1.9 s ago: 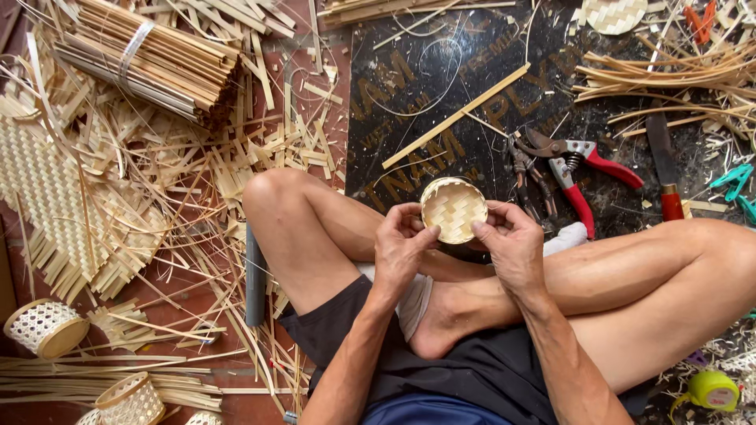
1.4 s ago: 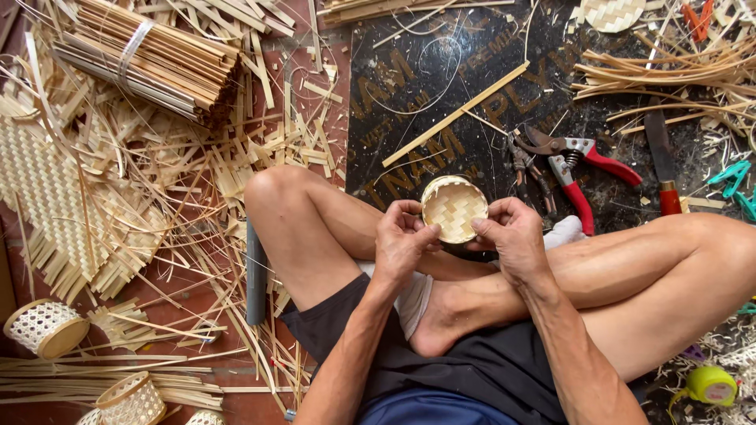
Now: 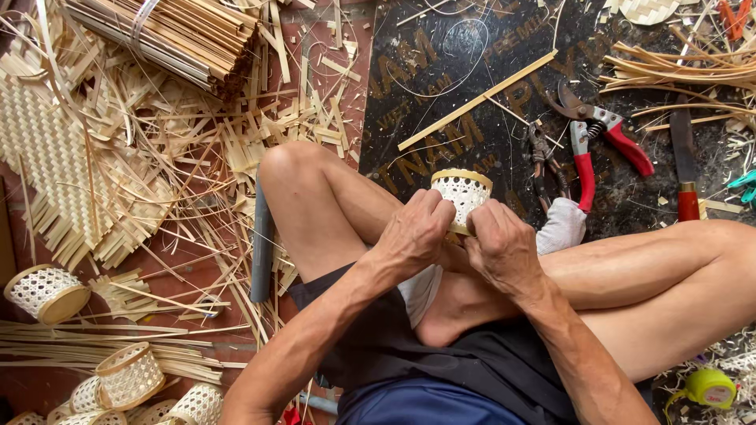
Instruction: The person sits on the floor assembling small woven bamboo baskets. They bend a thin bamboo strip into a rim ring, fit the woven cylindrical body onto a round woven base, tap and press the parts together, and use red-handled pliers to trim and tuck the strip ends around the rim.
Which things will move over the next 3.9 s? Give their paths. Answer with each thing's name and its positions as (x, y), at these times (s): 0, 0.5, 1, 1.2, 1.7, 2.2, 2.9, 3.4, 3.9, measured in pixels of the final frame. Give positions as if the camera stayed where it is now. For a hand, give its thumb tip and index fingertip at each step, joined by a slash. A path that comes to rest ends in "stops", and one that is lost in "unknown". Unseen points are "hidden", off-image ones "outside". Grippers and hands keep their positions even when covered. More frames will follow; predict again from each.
small woven bamboo basket: (461, 198) (460, 210) (470, 207) (473, 204) (470, 223) (472, 224) (474, 215) (473, 193) (480, 199)
left hand: (441, 224)/(441, 216) (440, 227)/(433, 217) (447, 232)/(451, 225) (443, 231)/(432, 212) (445, 214)/(441, 200) (452, 211)/(445, 202) (447, 225)/(435, 206) (428, 210)/(423, 206) (381, 218)/(388, 221)
right hand: (474, 234)/(479, 226) (477, 246)/(498, 225) (477, 246)/(483, 232) (486, 227)/(498, 219) (474, 214)/(483, 202) (469, 205)/(476, 193) (487, 205)/(489, 193) (484, 163)/(485, 154) (730, 98)/(715, 114)

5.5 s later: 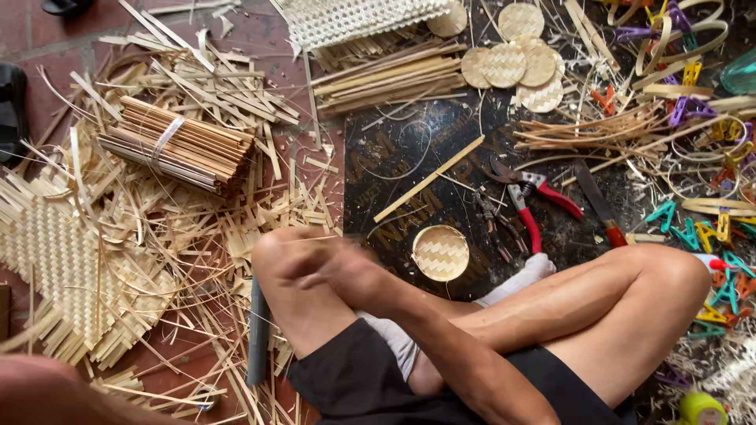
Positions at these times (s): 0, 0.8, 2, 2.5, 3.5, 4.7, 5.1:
thin bamboo rim strip: (301, 241) (331, 269) (334, 287) (336, 287) (430, 274) (399, 257) (351, 276)
dark-handled pliers: (496, 222) (491, 211) (453, 314) (450, 312) (520, 274) (490, 275) (465, 279)
left hand: outside (402, 258)/(407, 245) (414, 304)/(414, 298) (420, 306)/(416, 302) (346, 300)/(353, 294) (386, 259)/(392, 243) (431, 276)/(432, 266)
right hand: (324, 296)/(324, 282) (510, 232)/(514, 224) (477, 337)/(460, 335) (470, 334)/(459, 324) (527, 315)/(505, 298) (494, 301)/(491, 277) (473, 297)/(488, 284)

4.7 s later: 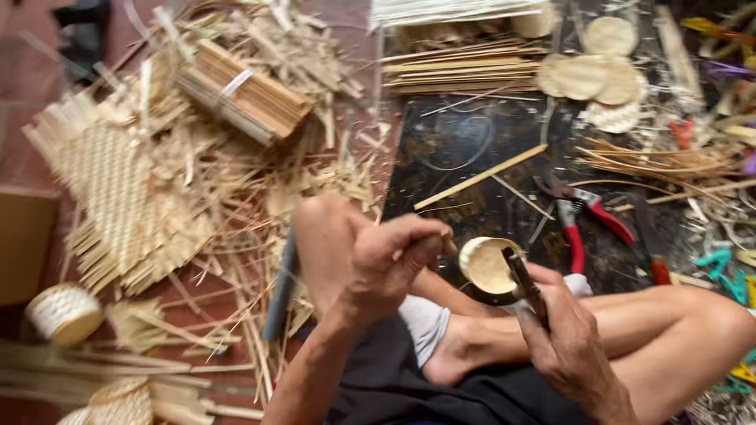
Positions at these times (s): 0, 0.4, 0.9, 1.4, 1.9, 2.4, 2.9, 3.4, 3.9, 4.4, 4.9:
thin bamboo rim strip: (446, 243) (388, 255) (385, 256) (389, 258) (393, 259) (385, 246) (384, 246) (382, 250) (385, 257) (385, 257) (380, 247)
dark-handled pliers: (526, 283) (504, 278) (490, 297) (492, 308) (485, 310) (533, 198) (523, 194) stops
red-handled pruning shears: (575, 207) (575, 207) (575, 207) (575, 207) (575, 207) (575, 207) (576, 212) (569, 224) (497, 325) (489, 332) (534, 269)
left hand: (433, 243)/(441, 229) (469, 271)/(470, 261) (458, 288)/(458, 283) (458, 297)/(459, 290) (458, 298)/(454, 294) (435, 276)/(438, 271) (437, 274)/(438, 272) (441, 278)/(440, 276) (446, 295)/(446, 287) (439, 298)/(440, 291) (409, 283)/(410, 280)
right hand: (521, 311)/(523, 287) (503, 301)/(521, 291) (489, 324)/(498, 314) (489, 337)/(489, 337) (484, 339)/(486, 334) (523, 219)/(533, 220) (560, 239)/(596, 220) (558, 253)/(565, 217) (516, 351)/(500, 289) (508, 353)/(490, 292) (529, 282)/(522, 237)

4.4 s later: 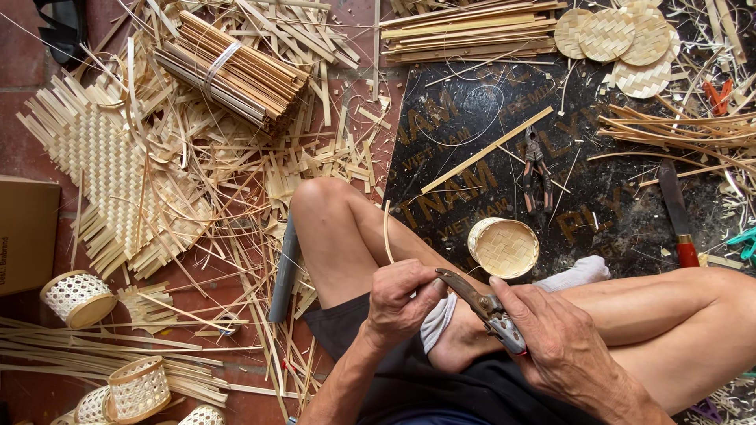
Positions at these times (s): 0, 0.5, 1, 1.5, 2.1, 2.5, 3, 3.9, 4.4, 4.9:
small woven bamboo basket: (503, 247) (503, 247) (503, 247) (503, 247) (493, 250) (489, 251) (485, 252) (492, 258) stops
thin bamboo rim strip: (387, 240) (382, 230) (409, 234) (548, 262) (498, 230) (495, 228) (495, 231) (500, 238) stops
red-handled pruning shears: (496, 318) (546, 250) (586, 207) (592, 204) stops
left hand: (445, 282)/(446, 275) (413, 266)/(413, 263) (392, 266)/(404, 252) (404, 282)/(418, 290) (458, 287)/(473, 275) (459, 277)/(462, 275) (458, 276)/(456, 276) (462, 296)/(469, 288) (467, 301)/(469, 292) (460, 302)/(475, 291)
right hand: (516, 336)/(498, 275) (540, 263)/(534, 216) (582, 224)/(602, 183) (684, 273)/(645, 258) (510, 310)/(521, 302) (501, 302)/(511, 297) (497, 298)/(506, 294) (499, 293)/(507, 291) (505, 299)/(504, 291) (505, 310)/(503, 298)

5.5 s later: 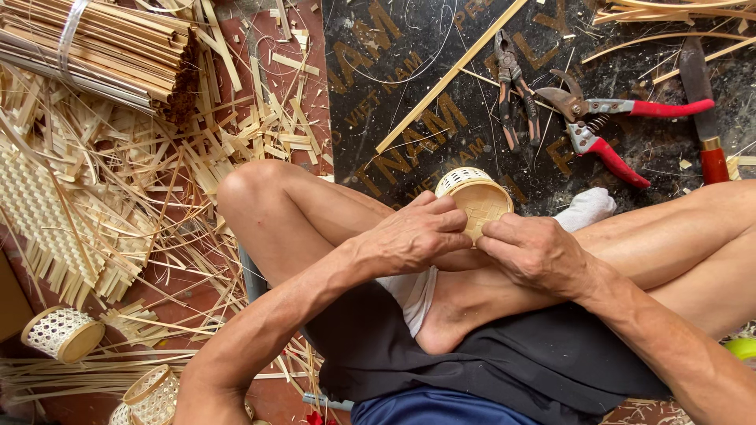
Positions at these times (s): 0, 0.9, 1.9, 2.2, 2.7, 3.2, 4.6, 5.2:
small woven bamboo basket: (475, 205) (473, 210) (464, 208) (457, 204) (462, 211) (465, 200) (465, 191) (465, 186)
thin bamboo rim strip: (482, 182) (479, 192) (465, 183) (459, 175) (467, 188) (468, 174) (466, 160) (464, 154)
left hand: (447, 251)/(467, 242) (445, 265)/(458, 251) (440, 263)/(455, 239) (434, 252)/(446, 233) (430, 262)/(442, 248) (431, 234)/(440, 214) (458, 223)/(450, 218) (461, 217)/(447, 205)
right hand: (493, 253)/(483, 243) (497, 263)/(488, 248) (477, 251)/(472, 243) (498, 228)/(489, 208) (499, 238)/(503, 225) (485, 238)/(494, 224) (493, 222)/(502, 210) (490, 217)/(508, 205)

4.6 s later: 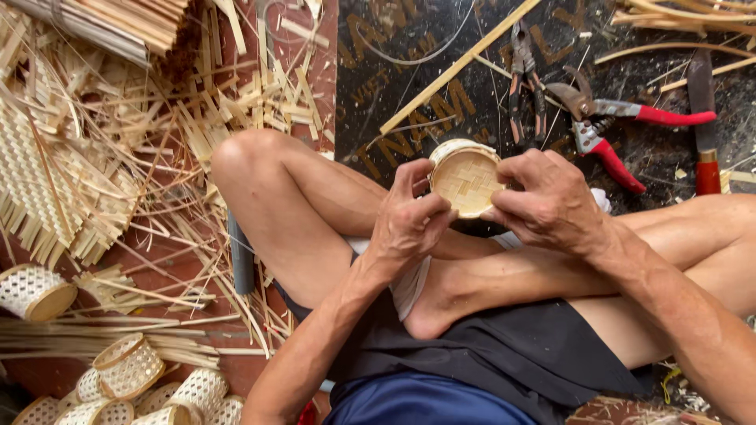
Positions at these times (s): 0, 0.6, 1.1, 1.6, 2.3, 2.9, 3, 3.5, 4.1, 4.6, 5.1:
left hand: (453, 211)/(446, 206) (456, 206)/(444, 192) (451, 204)/(427, 155) (450, 212)/(432, 175) (452, 212)/(440, 201) (459, 218)/(436, 210) (458, 218)/(435, 211) (453, 211)/(438, 209) (455, 213)/(455, 216) (468, 218)/(452, 222) (467, 215)/(449, 224)
right hand: (488, 213)/(499, 202) (485, 209)/(505, 198) (483, 206)/(497, 197) (486, 212)/(497, 204) (493, 204)/(496, 187) (481, 215)/(498, 205) (480, 215)/(498, 206) (477, 209)/(493, 207) (494, 205)/(493, 194) (483, 212)/(495, 204) (479, 207)/(491, 205)

